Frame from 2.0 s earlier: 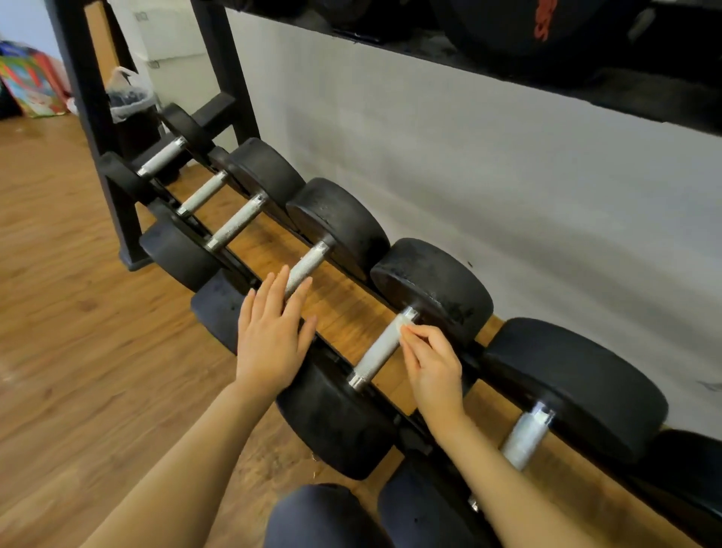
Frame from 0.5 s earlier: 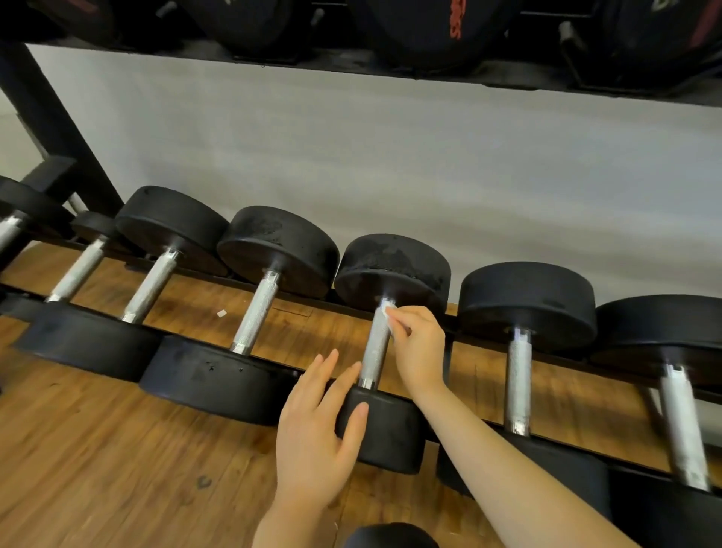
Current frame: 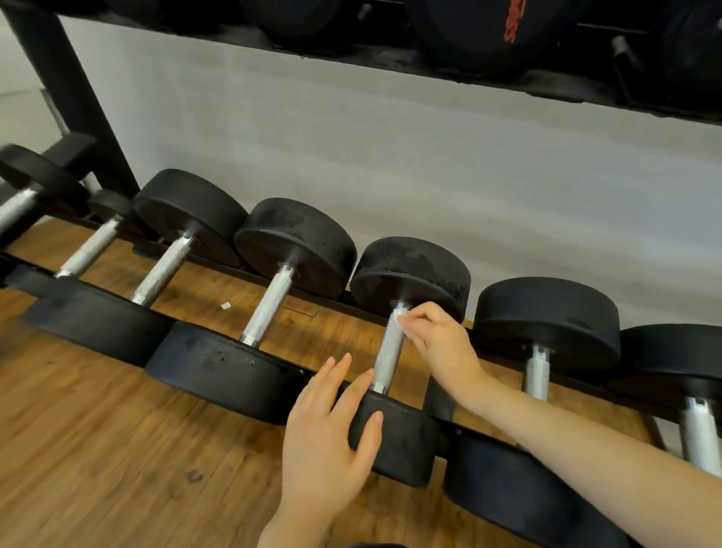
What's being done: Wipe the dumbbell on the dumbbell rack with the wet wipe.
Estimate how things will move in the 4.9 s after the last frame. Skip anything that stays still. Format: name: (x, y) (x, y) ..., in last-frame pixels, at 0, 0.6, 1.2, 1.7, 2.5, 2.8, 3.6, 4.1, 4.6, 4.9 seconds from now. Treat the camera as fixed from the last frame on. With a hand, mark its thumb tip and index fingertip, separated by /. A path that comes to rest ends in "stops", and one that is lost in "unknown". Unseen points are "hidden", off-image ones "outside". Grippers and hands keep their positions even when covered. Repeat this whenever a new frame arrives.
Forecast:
small white wet wipe: (400, 318) (402, 317) (392, 328) (388, 331) (385, 333) (384, 328) hidden hidden hidden (373, 387)
left hand: (374, 409)/(371, 371) (367, 405)/(370, 372) (367, 403)/(368, 373) (367, 403)/(368, 372) (367, 402)/(367, 371) (366, 403)/(366, 371) (365, 403)/(358, 370) (357, 402)/(345, 367) (366, 413)/(343, 373) (364, 414)/(342, 373)
right hand: (401, 323)/(395, 324) (407, 337)/(399, 316) (407, 348)/(394, 325) (408, 355)/(389, 331) (401, 355)/(384, 335) (401, 352)/(383, 333) (390, 389)/(368, 376) (394, 389)/(366, 375) (393, 395)/(366, 388) (392, 398)/(368, 387)

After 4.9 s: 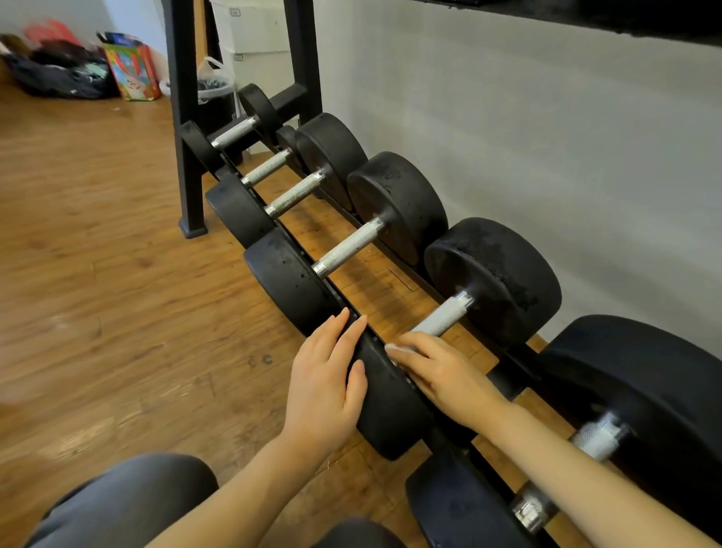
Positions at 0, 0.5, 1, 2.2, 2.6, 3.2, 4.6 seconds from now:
small white wet wipe: (390, 349) (396, 357) (401, 364) hidden (405, 354) (413, 346) (363, 221)
left hand: (358, 357)/(362, 318) (359, 357)/(364, 317) (359, 358)/(363, 319) (360, 356)/(364, 318) (359, 357)/(364, 319) (359, 356)/(364, 317) (293, 239)/(299, 235)

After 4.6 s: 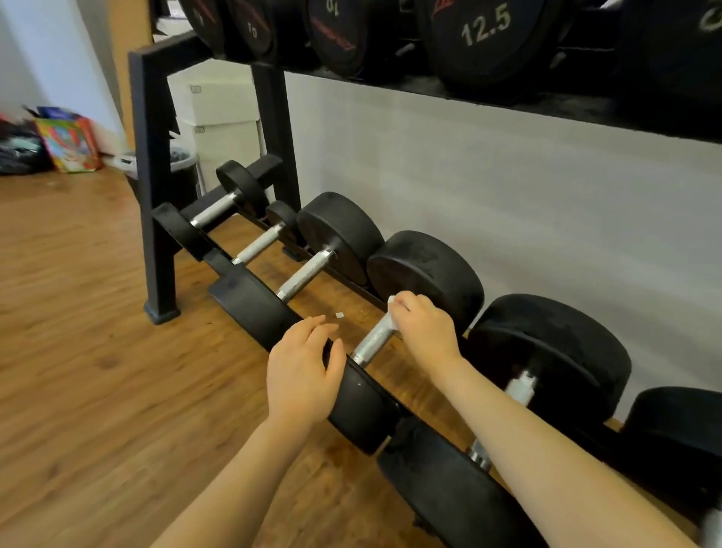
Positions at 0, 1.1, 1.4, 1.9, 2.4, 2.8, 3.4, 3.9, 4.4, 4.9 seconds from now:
small white wet wipe: (391, 301) (395, 305) (398, 309) (398, 308) (399, 310) (400, 311) (394, 314) (400, 313) (390, 319) (385, 322)
right hand: (401, 340)/(397, 310) (391, 334)/(387, 307) (393, 343)/(385, 314) (388, 324)/(388, 303) (391, 327)/(395, 307) (400, 330)/(401, 308) (393, 337)/(393, 314) (399, 330)/(400, 305) (392, 330)/(390, 320) (387, 336)/(384, 314)

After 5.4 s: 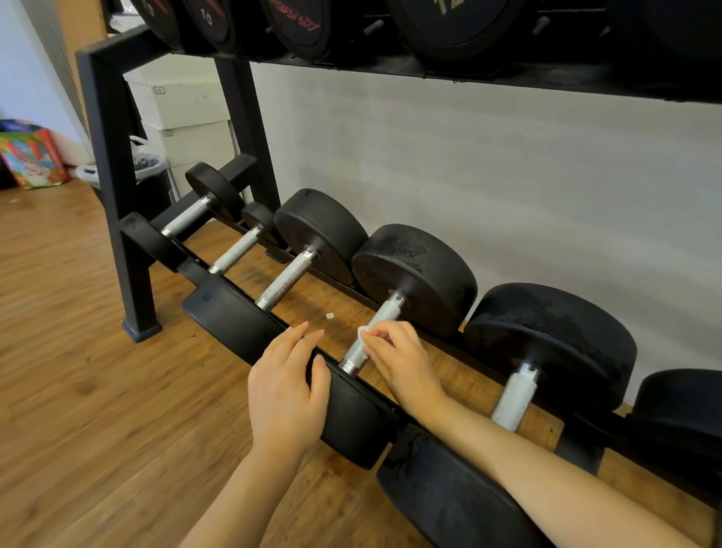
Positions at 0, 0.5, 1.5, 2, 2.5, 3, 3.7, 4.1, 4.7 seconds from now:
small white wet wipe: (363, 333) (373, 322) (353, 342) (353, 340) (353, 338) (359, 334) (358, 345) (357, 347) (348, 364)
left hand: (316, 352)/(322, 332) (315, 352)/(323, 332) (311, 364)/(317, 333) (310, 364)/(315, 332) (311, 365)/(316, 332) (312, 366)/(311, 331) stops
right hand: (360, 347)/(361, 345) (377, 334)/(372, 322) (367, 357)/(350, 339) (366, 354)/(349, 340) (371, 356)/(355, 335) (372, 352)/(360, 329) (372, 368)/(357, 340) (373, 372)/(357, 341) (365, 371)/(343, 346)

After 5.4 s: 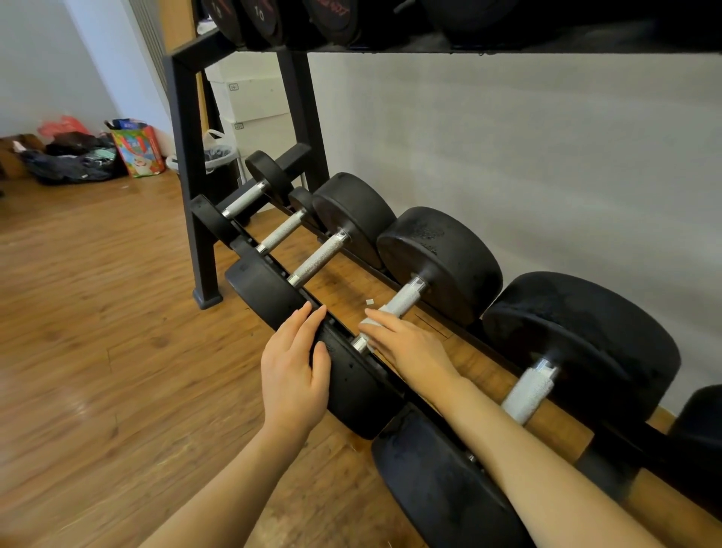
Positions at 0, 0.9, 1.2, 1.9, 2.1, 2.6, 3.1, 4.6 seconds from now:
small white wet wipe: (369, 325) (385, 309) (385, 310) (341, 171) outside outside outside (302, 252)
left hand: (319, 336)/(322, 305) (319, 336)/(321, 306) (320, 337)/(322, 305) (112, 161)/(131, 108) outside outside outside (243, 213)/(255, 209)
right hand: (378, 344)/(361, 321) (387, 331)/(382, 309) (391, 331)/(385, 305) (359, 205)/(347, 156) (226, 13)/outside outside outside (299, 271)/(304, 245)

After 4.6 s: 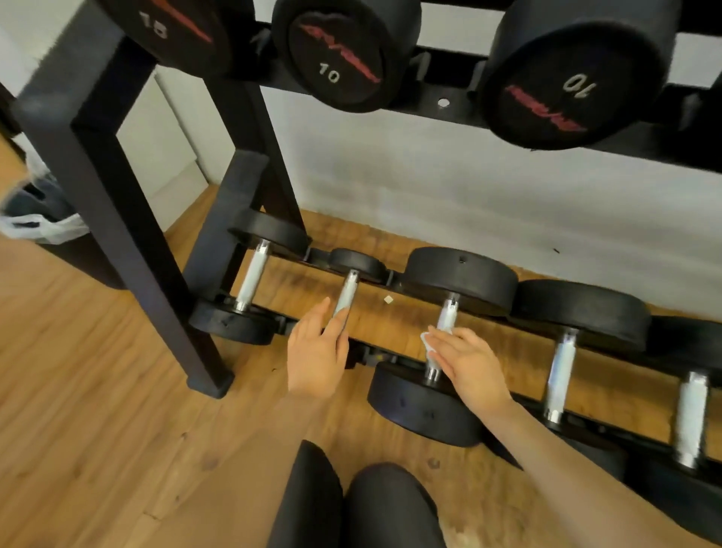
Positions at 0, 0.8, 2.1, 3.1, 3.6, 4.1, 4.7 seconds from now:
small white wet wipe: (429, 343) (432, 313) (439, 309) (439, 314) (435, 322) (442, 307) (438, 314)
right hand: (439, 364)/(431, 337) (435, 318)/(431, 302) (437, 318)/(440, 306) (445, 327)/(439, 311) (443, 335)/(434, 316) (448, 327)/(443, 306) (447, 335)/(439, 307)

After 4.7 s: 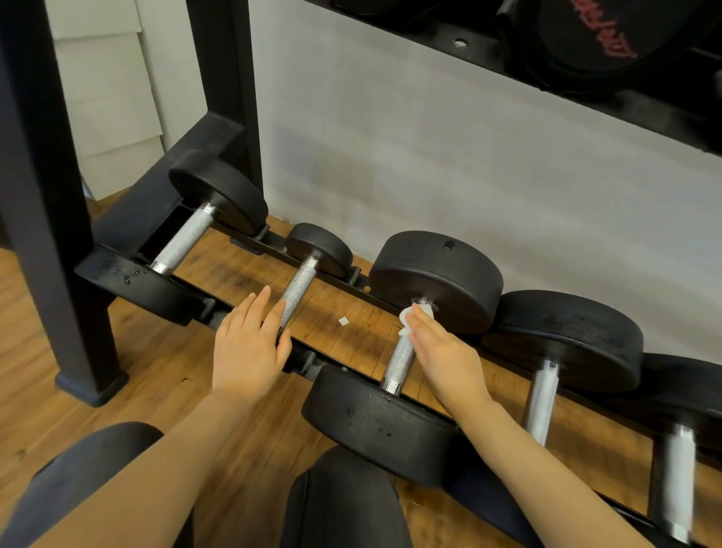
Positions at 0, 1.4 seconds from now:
right hand: (414, 348)/(410, 311) (420, 334)/(421, 309)

